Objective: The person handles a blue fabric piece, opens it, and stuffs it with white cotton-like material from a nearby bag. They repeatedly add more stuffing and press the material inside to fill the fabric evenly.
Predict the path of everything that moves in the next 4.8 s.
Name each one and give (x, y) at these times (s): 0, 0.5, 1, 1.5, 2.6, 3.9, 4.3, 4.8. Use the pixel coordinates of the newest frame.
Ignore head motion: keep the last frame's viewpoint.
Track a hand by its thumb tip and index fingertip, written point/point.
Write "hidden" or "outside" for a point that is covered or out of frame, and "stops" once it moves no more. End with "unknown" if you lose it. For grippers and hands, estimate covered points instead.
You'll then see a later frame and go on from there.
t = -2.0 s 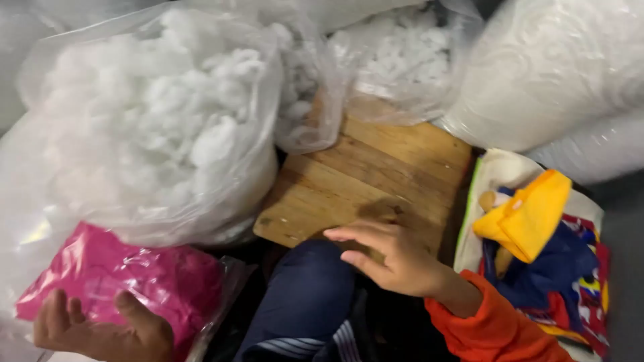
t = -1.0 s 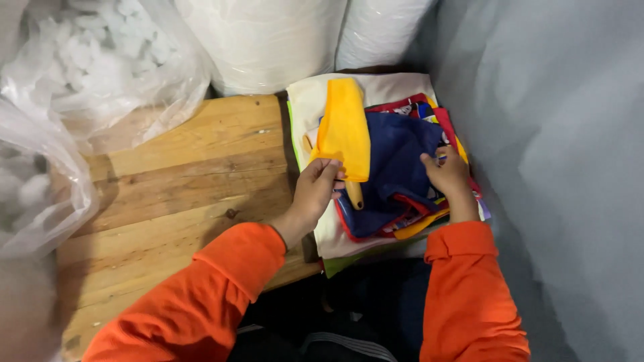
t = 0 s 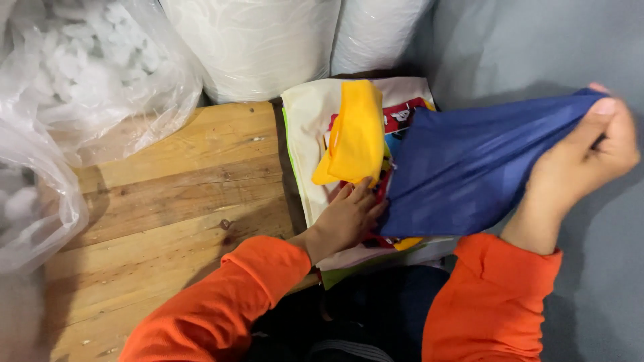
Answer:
blue fabric cushion cover: (468, 166) (450, 180) hidden (313, 192) (212, 232) (198, 260) (202, 257) (225, 252)
yellow fabric piece: (353, 136) (332, 168) stops
left hand: (374, 221)/(387, 200) (352, 173)/(357, 172) (343, 169)/(326, 150) (282, 199)/(281, 201) (216, 243)/(234, 231) (194, 235)/(199, 242) (242, 266)/(228, 219) (239, 261)/(229, 235)
right hand: (615, 106)/(586, 91) (621, 90)/(595, 51) (491, 97)/(482, 87) (466, 87)/(454, 83) (220, 228)/(217, 216) (218, 299)/(221, 270) (228, 234)/(228, 240) (243, 231)/(239, 213)

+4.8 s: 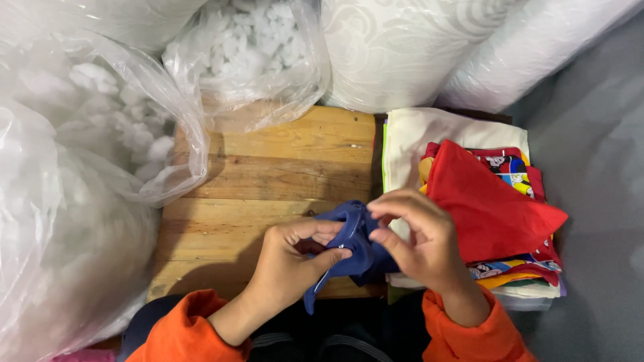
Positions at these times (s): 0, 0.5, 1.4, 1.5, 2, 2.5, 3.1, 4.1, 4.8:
blue fabric cushion cover: (352, 243) (350, 242) (356, 245) (357, 244) (341, 241) (338, 239) (343, 204) (300, 190) (324, 184)
left hand: (351, 254)/(348, 228) (353, 258)/(346, 239) (340, 245)/(332, 218) (343, 251)/(338, 226) (340, 239)/(333, 197) (344, 250)/(327, 233) (339, 256)/(321, 229) (279, 161)/(285, 170) (295, 169)/(299, 183)
right hand: (370, 229)/(370, 212) (379, 226)/(372, 204) (441, 172)/(435, 175) (413, 210)/(407, 217) (334, 230)/(338, 215) (352, 215)/(358, 229) (380, 178)/(381, 185) (322, 184)/(339, 153) (365, 161)/(353, 163)

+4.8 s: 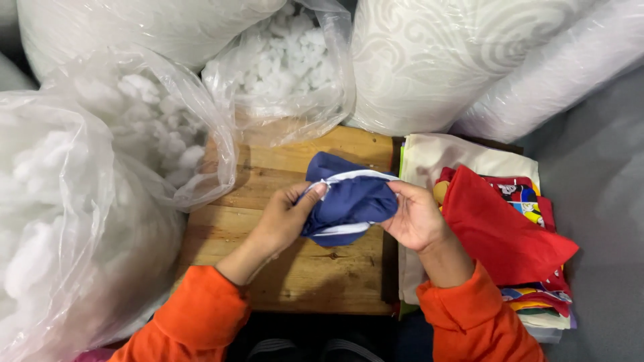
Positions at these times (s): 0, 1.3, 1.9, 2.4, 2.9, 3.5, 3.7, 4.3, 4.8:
blue fabric cushion cover: (347, 201) (338, 190) (345, 207) (339, 210) (325, 200) (332, 212) (327, 200) (325, 200) (333, 202)
left hand: (322, 186)/(324, 199) (288, 166)/(288, 149) (304, 175)/(313, 165) (318, 214)/(311, 165) (288, 173)/(291, 171) (310, 189)/(308, 169) (293, 172)/(297, 151) (280, 166)/(285, 150) (303, 191)/(303, 192)
right hand: (387, 183)/(375, 183) (402, 165)/(369, 159) (390, 179)/(380, 157) (369, 200)/(377, 173) (366, 213)/(366, 207) (352, 216)/(356, 179) (363, 201)/(364, 191) (362, 195)/(364, 175) (374, 177)/(364, 168)

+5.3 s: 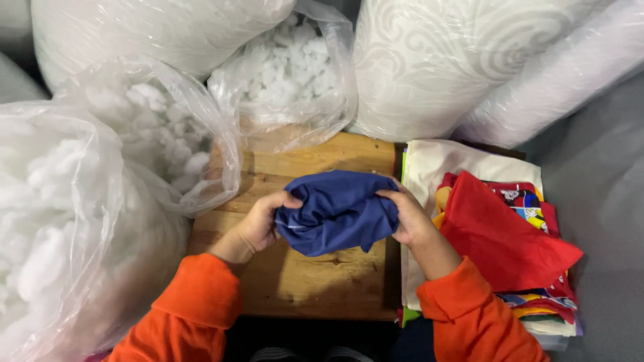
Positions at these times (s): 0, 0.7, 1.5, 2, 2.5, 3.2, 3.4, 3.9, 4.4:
blue fabric cushion cover: (336, 211) (334, 208) (333, 211) (330, 199) (324, 205) (326, 219) (328, 216) (326, 208) (313, 194)
left hand: (305, 200)/(307, 204) (302, 195)/(301, 182) (309, 205)/(308, 171) (285, 166)/(286, 153) (311, 192)/(308, 165) (295, 212)/(306, 193) (298, 214)/(314, 193) (318, 204)/(325, 204) (299, 195)/(301, 194)
right hand: (375, 190)/(373, 178) (379, 214)/(382, 188) (370, 205)/(368, 191) (366, 199)/(368, 170) (354, 192)/(355, 184) (333, 237)/(343, 221) (342, 231)/(321, 206) (338, 216)/(332, 196) (326, 208)/(325, 198)

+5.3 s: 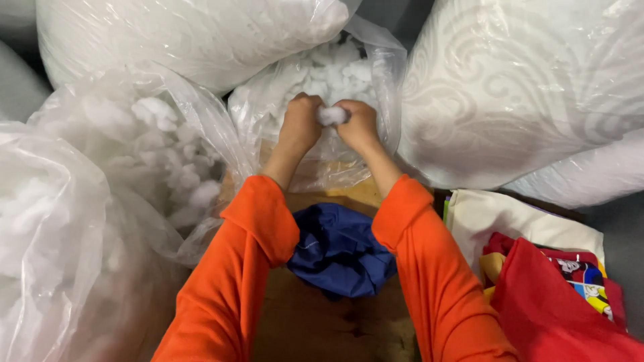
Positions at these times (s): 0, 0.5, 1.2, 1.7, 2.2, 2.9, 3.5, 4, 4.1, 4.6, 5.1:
blue fabric cushion cover: (337, 249) (337, 249) (333, 254) (348, 287) (350, 280) (349, 278) (341, 286) (346, 289) (345, 294) (345, 292) (338, 282)
large clump of white stuffing: (332, 116) (369, 139) (338, 244) (353, 269) (345, 269) (348, 282) (359, 288) (335, 293) (332, 300) (336, 306) (343, 288)
left hand: (318, 126)/(321, 109) (371, 152)/(363, 128) (306, 253)/(329, 243) (340, 275)/(344, 262) (343, 301)/(334, 230) (345, 297)/(326, 286) (332, 314)/(345, 295) (303, 270)/(293, 259) (299, 287)/(294, 277) (295, 281)/(292, 270) (303, 346)/(326, 290)
right hand: (332, 124)/(332, 109) (383, 142)/(383, 122) (341, 278)/(334, 267) (359, 289)/(376, 267) (354, 272)/(346, 278) (350, 333)/(370, 299) (372, 284)/(378, 251) (360, 295)/(340, 292) (344, 329)/(333, 314) (330, 304)/(323, 291) (365, 345)/(352, 303)

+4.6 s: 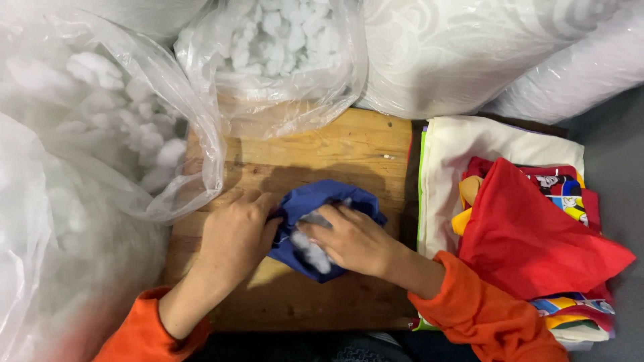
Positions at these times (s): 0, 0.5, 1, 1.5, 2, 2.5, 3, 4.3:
blue fabric cushion cover: (324, 226) (320, 218) (318, 203) (310, 200) (333, 196) (321, 194) (328, 197) (329, 202)
large clump of white stuffing: (316, 239) (326, 222) (330, 203) (320, 198) (334, 190) (318, 188) (324, 191) (331, 205)
left hand: (274, 221)/(269, 212) (293, 281)/(309, 229) (297, 225)/(301, 215) (293, 228)/(293, 213) (319, 220)/(321, 215) (305, 247)/(306, 209) (294, 250)/(308, 216) (322, 267)/(317, 222)
right hand: (310, 237)/(302, 227) (351, 273)/(335, 237) (359, 224)/(345, 212) (350, 230)/(342, 230) (347, 218)/(354, 226) (346, 251)/(321, 209) (339, 268)/(323, 218) (332, 265)/(329, 224)

